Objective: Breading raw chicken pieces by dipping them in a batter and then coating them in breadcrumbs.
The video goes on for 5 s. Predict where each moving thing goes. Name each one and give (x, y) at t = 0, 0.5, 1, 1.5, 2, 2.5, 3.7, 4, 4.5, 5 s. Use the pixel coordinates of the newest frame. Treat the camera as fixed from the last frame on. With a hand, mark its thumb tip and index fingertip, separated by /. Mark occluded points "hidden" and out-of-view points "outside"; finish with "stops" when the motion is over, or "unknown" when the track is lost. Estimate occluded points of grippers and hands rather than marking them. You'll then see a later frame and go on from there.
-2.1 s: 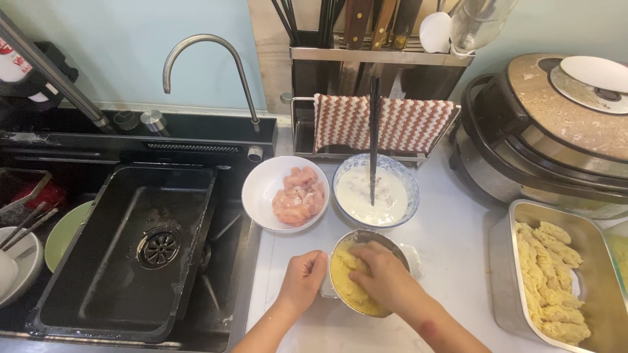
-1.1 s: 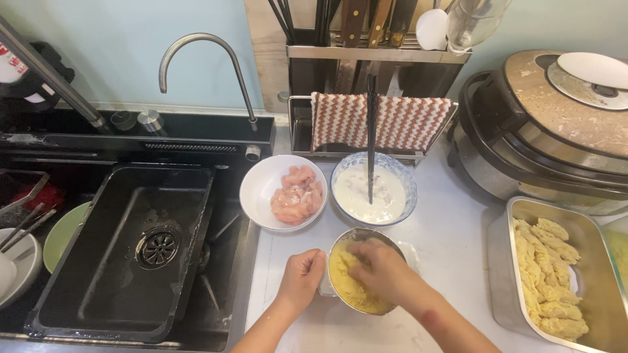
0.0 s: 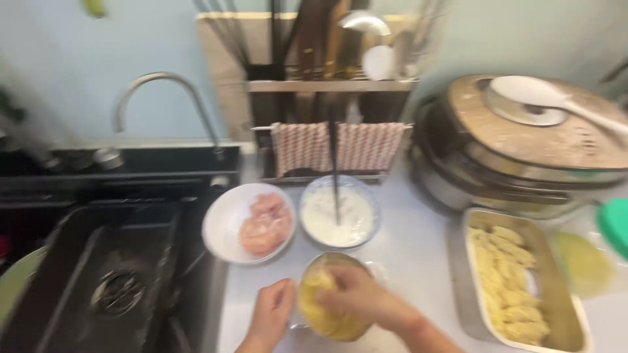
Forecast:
pair of black chopsticks: (335, 162) (335, 162) (335, 162) (335, 162) (335, 162) (333, 166) (403, 197) (414, 198) (371, 241) (414, 201)
chicken strip: (322, 282) (487, 241) hidden hidden hidden hidden hidden hidden hidden hidden
left hand: (293, 285)/(293, 300) (278, 285)/(286, 287) (278, 286)/(285, 288) (293, 285)/(290, 302) stops
right hand: (319, 297)/(312, 286) (476, 248)/(474, 231) (471, 252)/(474, 255) (334, 296)/(339, 290) (336, 288)/(335, 281) (331, 182)/(341, 175) (415, 173)/(396, 194) (420, 175)/(402, 195) (341, 253)/(338, 236) (432, 180)/(409, 196)

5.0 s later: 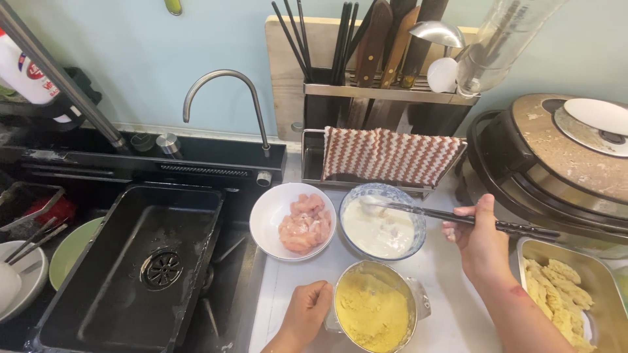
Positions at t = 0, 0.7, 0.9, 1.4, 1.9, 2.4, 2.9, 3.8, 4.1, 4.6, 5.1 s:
pair of black chopsticks: (466, 220) (519, 234) (519, 232) (526, 237) (534, 239) (464, 301) (418, 182) (380, 172) stops
chicken strip: (371, 205) (413, 211) (408, 206) (415, 212) (417, 209) (363, 304) (363, 301) (363, 299) stops
right hand: (490, 200)/(462, 214) (542, 210)/(507, 226) (553, 213)/(514, 225) (552, 213)/(516, 228) (557, 218)/(521, 233) (460, 280)/(443, 294) (424, 132)/(409, 181) (363, 331)/(357, 325) (360, 308)/(359, 271) (361, 319)/(351, 292) (357, 318)/(357, 278)

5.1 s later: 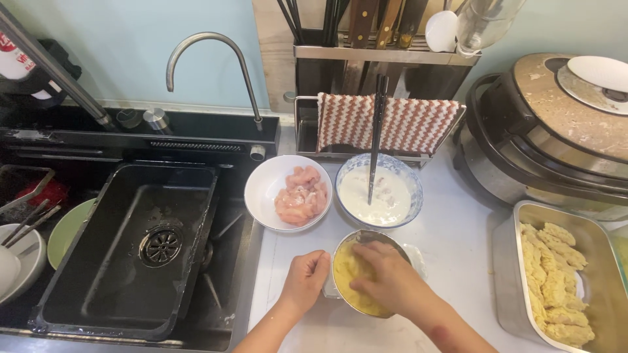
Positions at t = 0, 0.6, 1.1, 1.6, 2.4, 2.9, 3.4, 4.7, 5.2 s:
pair of black chopsticks: (376, 140) (376, 140) (376, 140) (376, 140) (376, 140) (376, 140) (376, 140) (451, 187) (466, 175)
chicken strip: (355, 267) (350, 269) (352, 263) (351, 275) (361, 251) (475, 241) (603, 259) hidden hidden
left hand: (329, 256)/(321, 274) (329, 256)/(322, 275) (328, 255)/(320, 274) (329, 256)/(322, 275) (326, 259)/(323, 273) (312, 256)/(319, 261) unknown
right hand: (354, 284)/(354, 246) (354, 283)/(348, 259) (357, 276)/(353, 250) (359, 287)/(349, 266) (364, 263)/(352, 249) (476, 255)/(461, 235) (602, 270)/(602, 248) (427, 198)/(423, 191) (488, 148)/(465, 169)

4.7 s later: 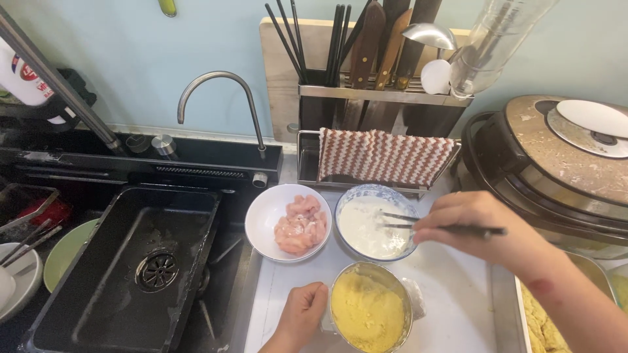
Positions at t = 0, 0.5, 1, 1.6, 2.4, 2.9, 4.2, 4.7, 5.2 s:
pair of black chopsticks: (444, 226) (460, 211) (472, 236) (444, 225) (450, 220) (521, 234) (539, 241) (543, 244) (516, 277)
chicken strip: hidden hidden hidden hidden (357, 210) (409, 207) (418, 214) (419, 213) (382, 283)
right hand: (419, 238)/(416, 230) (480, 187)/(459, 206) (444, 239)/(448, 235) (431, 221)/(426, 223) (481, 200)/(457, 216) (564, 218)/(528, 231) (583, 222)/(545, 237) (588, 223)/(553, 239) (547, 248)/(526, 273)

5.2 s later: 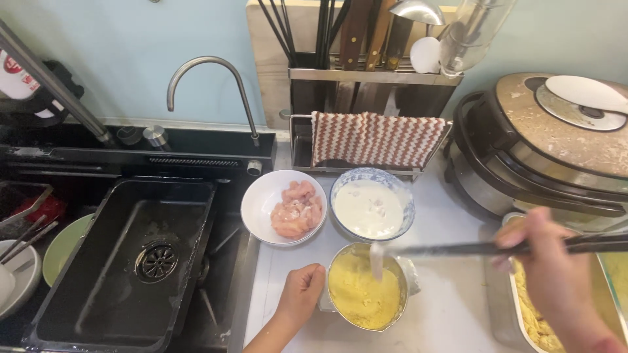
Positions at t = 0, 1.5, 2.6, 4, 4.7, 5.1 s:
pair of black chopsticks: (505, 248) (368, 155) stops
chicken strip: (377, 260) hidden (346, 278) (342, 283) (343, 286) (347, 275)
right hand: (534, 218)/(514, 243) (354, 303)/(346, 305) (348, 295)/(343, 271) (345, 296)/(341, 276) (347, 291)/(342, 273) (351, 282)/(343, 270)

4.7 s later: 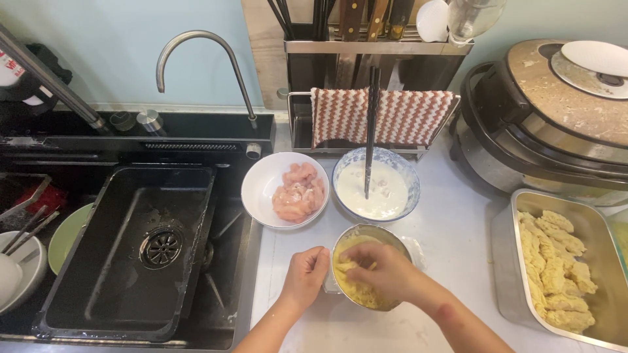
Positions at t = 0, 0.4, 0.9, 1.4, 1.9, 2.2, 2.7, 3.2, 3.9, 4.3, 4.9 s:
pair of black chopsticks: (371, 133) (371, 133) (371, 133) (371, 133) (371, 133) (372, 135) (437, 157) (457, 170) (463, 176) (514, 183) (530, 184)
chicken strip: (347, 268) (351, 257) (423, 233) (563, 216) hidden hidden hidden hidden hidden hidden hidden
chicken strip: hidden hidden hidden hidden hidden hidden hidden (355, 168) (365, 165) (407, 168) (407, 163)
left hand: (327, 251)/(321, 271) (325, 252)/(322, 269) (313, 252)/(321, 261) unknown
right hand: (352, 272)/(346, 255) (355, 264)/(347, 252) (424, 239)/(412, 222) (616, 204)/(583, 204) (416, 170)/(409, 168) (366, 127)/(374, 138) (423, 152)/(419, 152) (472, 146)/(445, 165) (479, 155)/(455, 171) (538, 155)/(504, 175) (564, 161)/(525, 179)

